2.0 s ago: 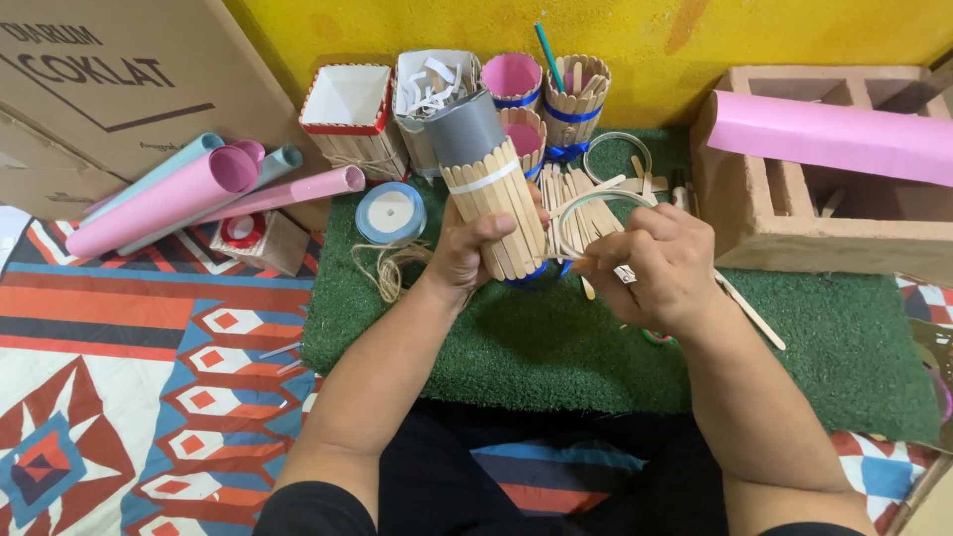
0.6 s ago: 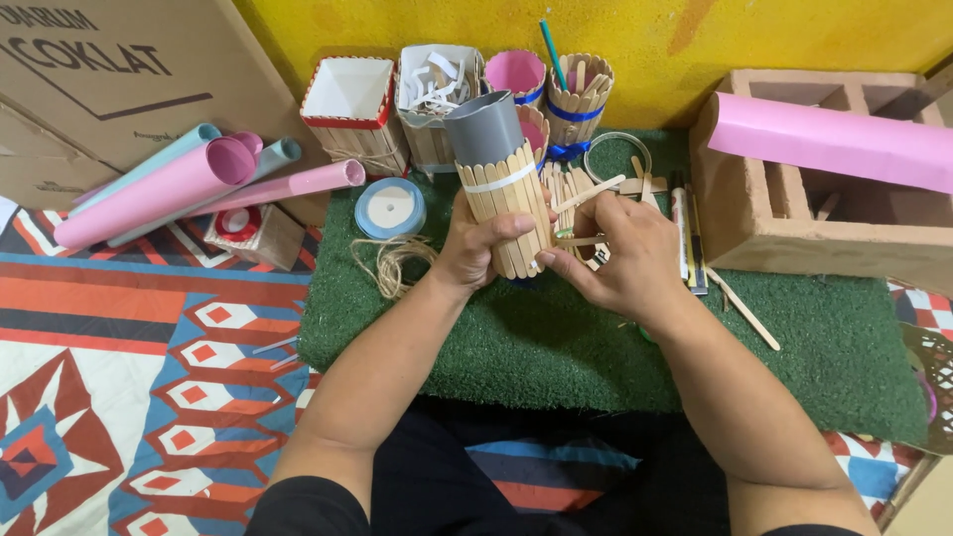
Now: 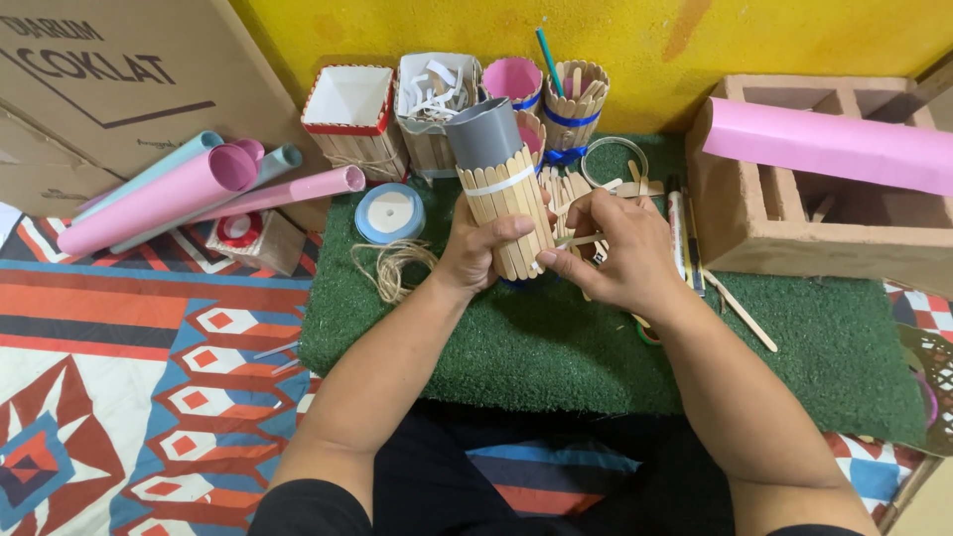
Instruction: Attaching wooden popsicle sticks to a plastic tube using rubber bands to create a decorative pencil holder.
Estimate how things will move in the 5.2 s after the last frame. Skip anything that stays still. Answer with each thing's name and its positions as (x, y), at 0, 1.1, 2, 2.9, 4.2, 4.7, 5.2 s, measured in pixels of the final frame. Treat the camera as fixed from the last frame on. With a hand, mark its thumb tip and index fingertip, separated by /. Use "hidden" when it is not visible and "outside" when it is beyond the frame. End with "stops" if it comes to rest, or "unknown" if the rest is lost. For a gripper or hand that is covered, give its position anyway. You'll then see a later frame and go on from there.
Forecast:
gray plastic tube covered with popsicle sticks: (500, 192) (495, 195) (495, 200) (495, 203) (502, 188) (567, 217) (571, 272)
thin roll of white tape: (587, 241) (595, 227) (597, 221) hidden hidden hidden hidden
left hand: (527, 228)/(520, 174) (505, 236)/(523, 185) (516, 241)/(536, 192) (500, 245)/(530, 196) (455, 237)/(526, 164) (408, 220)/(537, 142) (558, 339)/(586, 227)
right hand: (539, 255)/(574, 227) (559, 235)/(578, 229) (571, 231)/(594, 234) (553, 239)/(560, 231) (520, 258)/(569, 185) (614, 262)/(631, 180) (625, 296)/(603, 226)

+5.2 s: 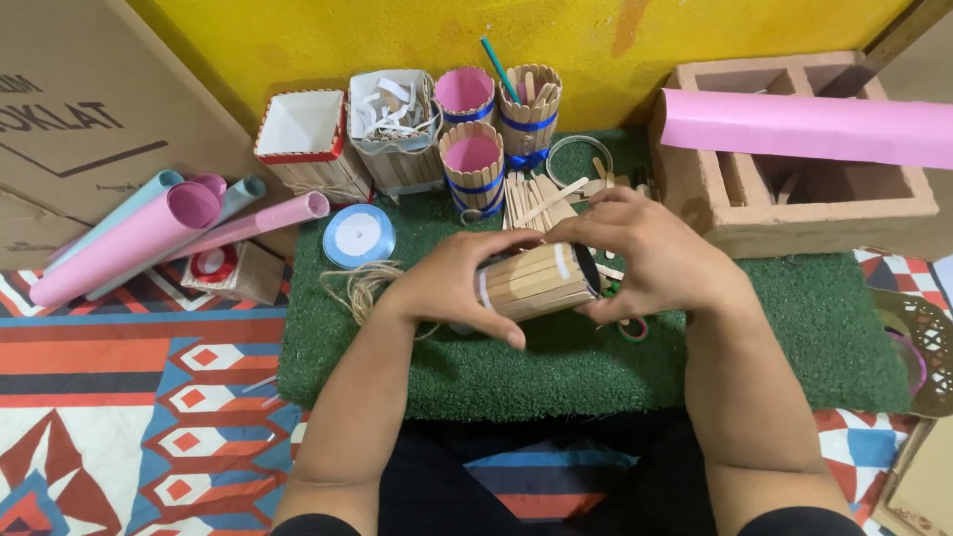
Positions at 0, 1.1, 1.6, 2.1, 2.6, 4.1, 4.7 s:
gray plastic tube covered with popsicle sticks: (529, 283) (491, 270) (493, 298) (483, 279) (494, 261) (507, 232) (512, 232)
thin roll of white tape: hidden hidden (554, 300) (582, 300) (580, 298) (559, 297) (560, 298)
left hand: (518, 353)/(541, 235) (495, 317)/(514, 246) (464, 366)/(521, 300) (467, 336)/(518, 244) (496, 312)/(517, 229) (524, 261)/(491, 180) (531, 264)/(490, 173)
right hand: (585, 300)/(554, 234) (553, 287)/(517, 195) (554, 280)/(510, 250) (552, 268)/(540, 261) (551, 262)/(541, 260) (539, 256)/(542, 262) (542, 252)/(551, 263)

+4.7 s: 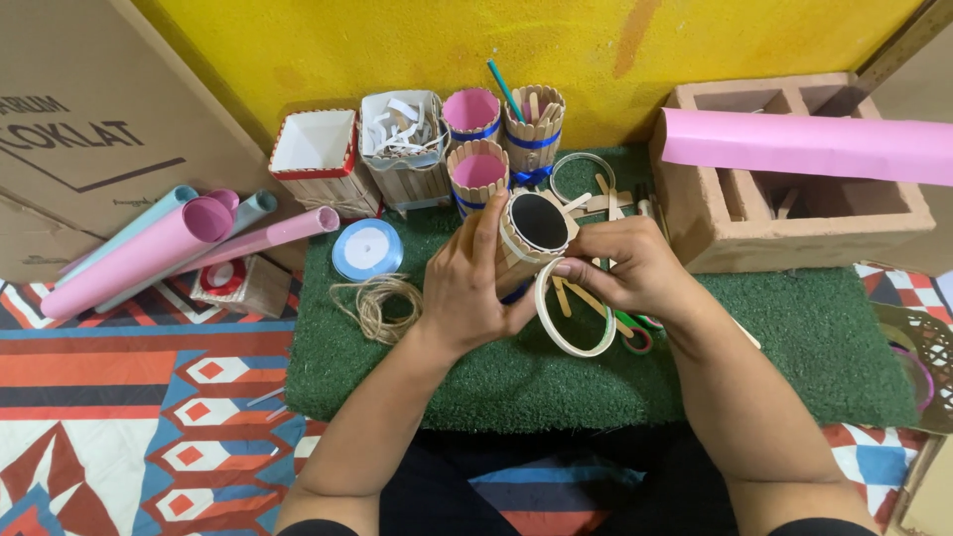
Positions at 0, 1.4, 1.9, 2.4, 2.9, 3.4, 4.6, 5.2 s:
thin roll of white tape: (575, 307) (572, 330) (571, 338) (566, 338) (554, 334) (546, 326) stops
left hand: (545, 274)/(506, 185) (554, 283)/(518, 200) (550, 281)/(516, 198) (553, 277)/(510, 195) (553, 270)/(503, 194) (554, 270)/(495, 192) (551, 259)/(482, 187) (541, 261)/(495, 192)
right hand: (557, 262)/(565, 273) (559, 280)/(557, 280) (558, 286)/(555, 289) (555, 288)/(555, 293) (545, 286)/(553, 290) (538, 279)/(547, 287) (536, 285)/(544, 290) (541, 284)/(545, 296)

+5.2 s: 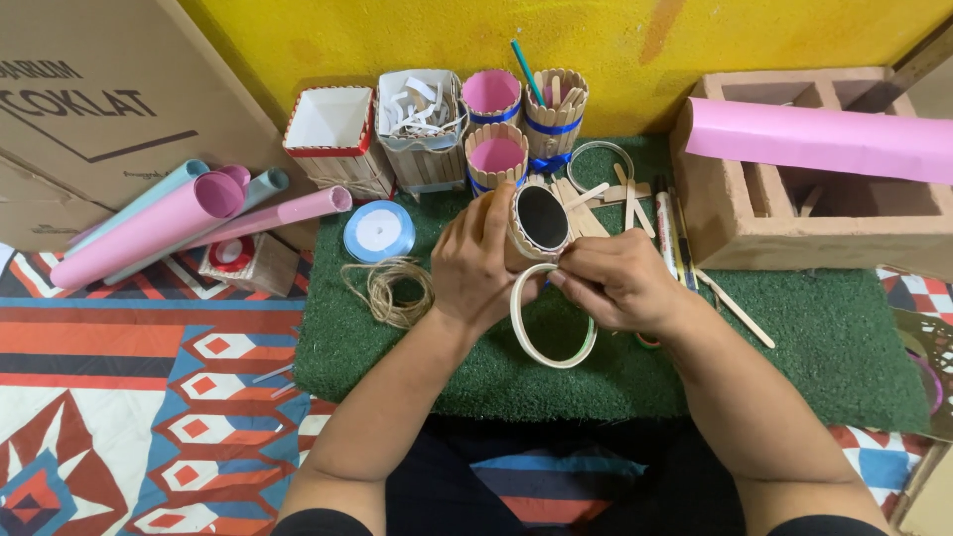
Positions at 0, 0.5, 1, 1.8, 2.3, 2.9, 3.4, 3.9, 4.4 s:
gray plastic tube covered with popsicle sticks: (536, 229) (537, 229) (517, 222) (502, 252) (526, 255) (555, 239) (556, 217) (567, 217) (545, 232)
thin roll of white tape: (554, 316) (538, 359) (678, 180) (601, 234) (593, 241) hidden hidden hidden hidden
left hand: (556, 251)/(512, 178) (563, 255)/(515, 178) (560, 247)/(505, 170) (519, 241)/(510, 190) (538, 244)/(527, 195) (491, 269)/(527, 184) (504, 237)/(523, 202) (553, 272)/(558, 225) (574, 300)/(551, 229)
right hand: (557, 273)/(560, 286) (555, 312)/(552, 320) (665, 158)/(651, 159) (612, 213)/(602, 192) (551, 267)/(563, 168) (576, 279)/(569, 198) (574, 246)/(653, 113) (558, 263)/(587, 173) (545, 263)/(570, 189)

